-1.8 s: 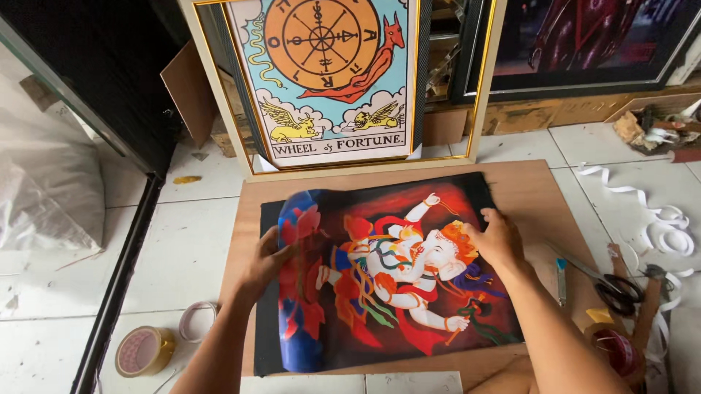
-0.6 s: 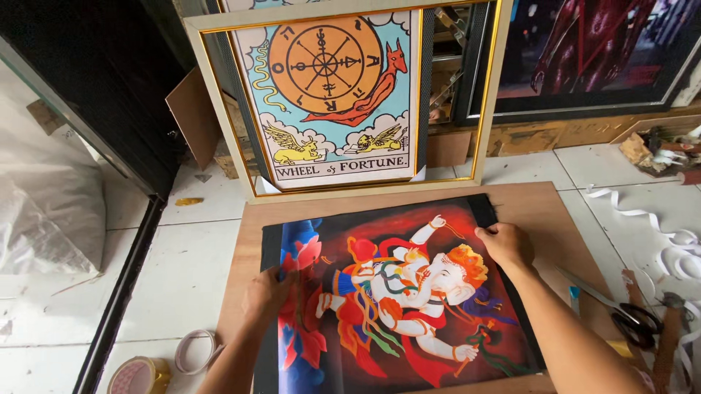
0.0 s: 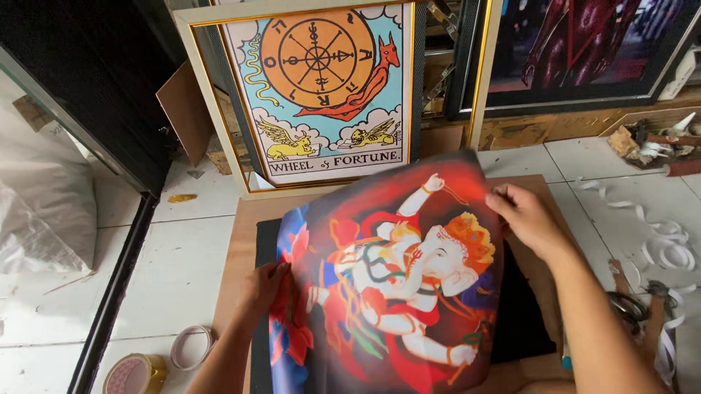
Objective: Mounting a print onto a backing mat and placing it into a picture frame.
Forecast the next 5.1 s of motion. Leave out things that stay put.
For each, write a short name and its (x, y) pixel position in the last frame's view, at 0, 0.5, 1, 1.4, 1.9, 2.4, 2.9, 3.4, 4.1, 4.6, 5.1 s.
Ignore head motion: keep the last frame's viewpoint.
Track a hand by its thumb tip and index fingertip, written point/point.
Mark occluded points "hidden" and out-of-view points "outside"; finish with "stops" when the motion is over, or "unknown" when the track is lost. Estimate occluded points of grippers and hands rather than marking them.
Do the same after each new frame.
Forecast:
right hand: (488, 199)/(487, 202) (473, 224)/(480, 228) (473, 221)/(481, 224) (473, 223)/(479, 226) (474, 223)/(480, 226) (472, 223)/(480, 226) (471, 224)/(478, 226) (472, 224)/(480, 226) (472, 225)/(480, 228) (471, 225)/(480, 229) (398, 241)/(405, 215)

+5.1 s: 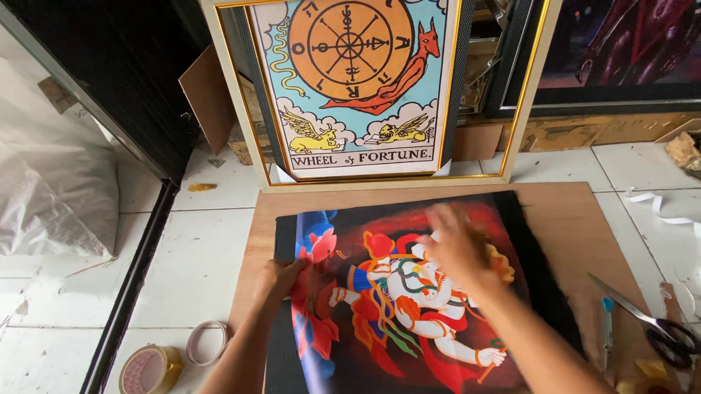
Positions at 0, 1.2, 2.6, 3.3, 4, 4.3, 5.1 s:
Ganesha art print: (407, 291) (402, 288) (401, 278) (405, 280) (410, 284) (394, 290) (385, 268)
left hand: (306, 262)/(305, 273) (324, 229)/(310, 205) (296, 342)/(282, 326) (298, 350)/(273, 324) (297, 339)/(289, 341) (304, 344)/(287, 326) (300, 327)/(296, 333)
right hand: (421, 245)/(429, 217) (455, 216)/(469, 193) (518, 312)/(531, 288) (528, 323)/(542, 301) (518, 272)/(523, 278) (486, 271)/(489, 278) (508, 305)/(527, 310)

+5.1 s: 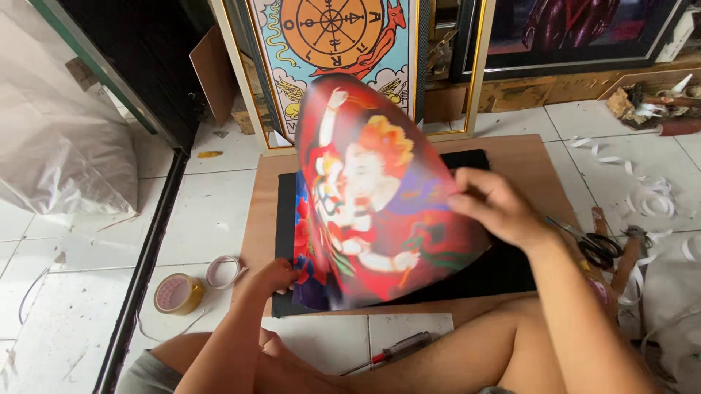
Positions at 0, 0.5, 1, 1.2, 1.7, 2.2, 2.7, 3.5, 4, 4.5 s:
Ganesha art print: (367, 208) (387, 224) (388, 228) (390, 227) (389, 228) (390, 227) (391, 224) (379, 225) stops
left hand: (300, 273)/(297, 278) (297, 271)/(294, 274) (296, 270)/(294, 274) (296, 271)/(294, 275) (297, 271)/(295, 276) (300, 270)/(297, 275) (302, 274)/(296, 281) (315, 256)/(319, 239) (358, 250)/(352, 223) (347, 237)/(336, 219)
right hand: (445, 199)/(460, 204) (486, 232)/(492, 238) (488, 242)/(497, 246) (489, 243)/(498, 246) (486, 248)/(493, 248) (486, 247)/(492, 244) (488, 246)/(497, 246) (452, 230)/(453, 221) (427, 242)/(438, 219) (446, 229)/(472, 215)

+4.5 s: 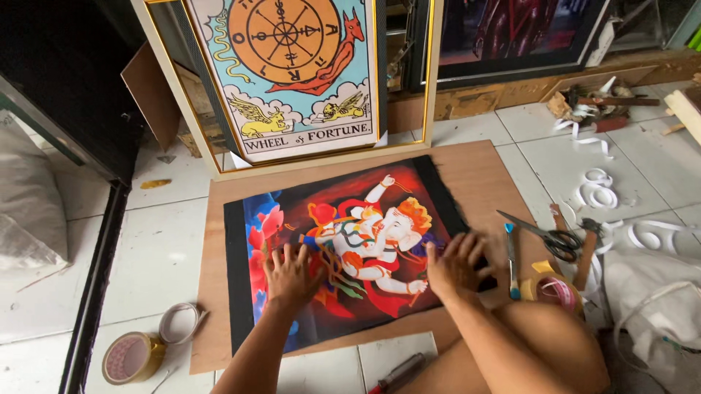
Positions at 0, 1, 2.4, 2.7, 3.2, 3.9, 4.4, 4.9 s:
black fabric-covered backing board: (348, 251) (348, 251) (348, 251) (348, 251) (348, 251) (354, 248) (370, 252) (324, 169)
left hand: (322, 266)/(308, 247) (286, 205)/(271, 185) (327, 278)/(312, 253) (329, 274)/(308, 252) (272, 286)/(251, 264) (313, 288)/(287, 275) (14, 244)/(196, 205) (241, 237)/(213, 203)
right hand: (423, 246)/(445, 229) (293, 216)/(296, 190) (330, 283)/(333, 253) (410, 250)/(429, 231) (416, 242)/(433, 227) (466, 209)/(467, 221) (591, 197)/(538, 208) (488, 182)/(472, 176)

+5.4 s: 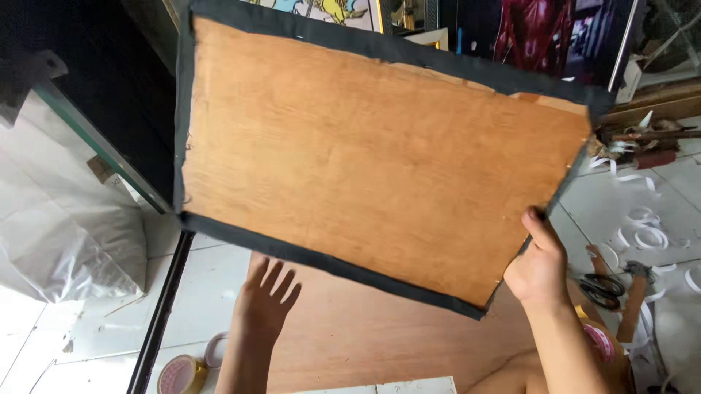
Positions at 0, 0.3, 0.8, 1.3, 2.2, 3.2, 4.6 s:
Ganesha art print: hidden (315, 222) (352, 269) (363, 285) stops
black fabric-covered backing board: (372, 159) (337, 236) (355, 270) (365, 286) stops
left hand: (257, 263)/(265, 255) (120, 269)/(210, 211) (274, 315)/(284, 300) (334, 310)/(307, 313) (335, 245)/(328, 223) (313, 251)/(301, 235) (252, 372)/(285, 339)
right hand: (525, 214)/(527, 210) (514, 248)/(501, 234) (510, 264)/(485, 257) (426, 270)/(435, 247) (355, 241)/(362, 223) (430, 235)/(439, 215) (303, 351)/(305, 313)

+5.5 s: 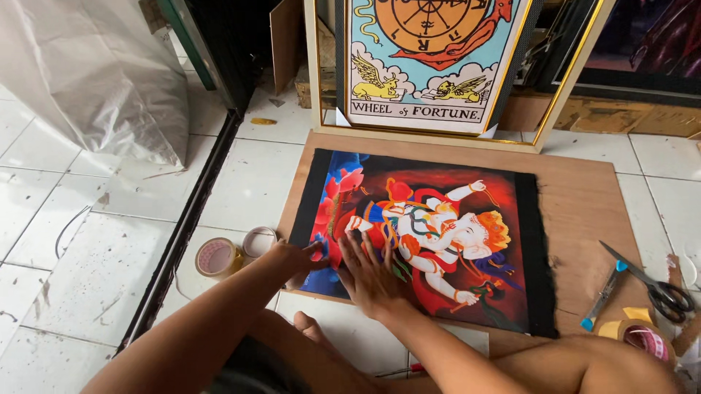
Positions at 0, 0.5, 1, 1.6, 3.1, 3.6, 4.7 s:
left hand: (302, 278)/(334, 262) (353, 259)/(354, 244) (378, 245)/(364, 216) (403, 190)/(401, 169) (352, 174)/(339, 155) (401, 232)/(398, 204) (370, 232)/(358, 205)
right hand: (344, 274)/(344, 243) (455, 262)/(477, 246) (482, 261)/(504, 243) (424, 222)/(440, 200) (500, 190)/(519, 173) (416, 236)/(418, 215) (500, 246)/(516, 227)

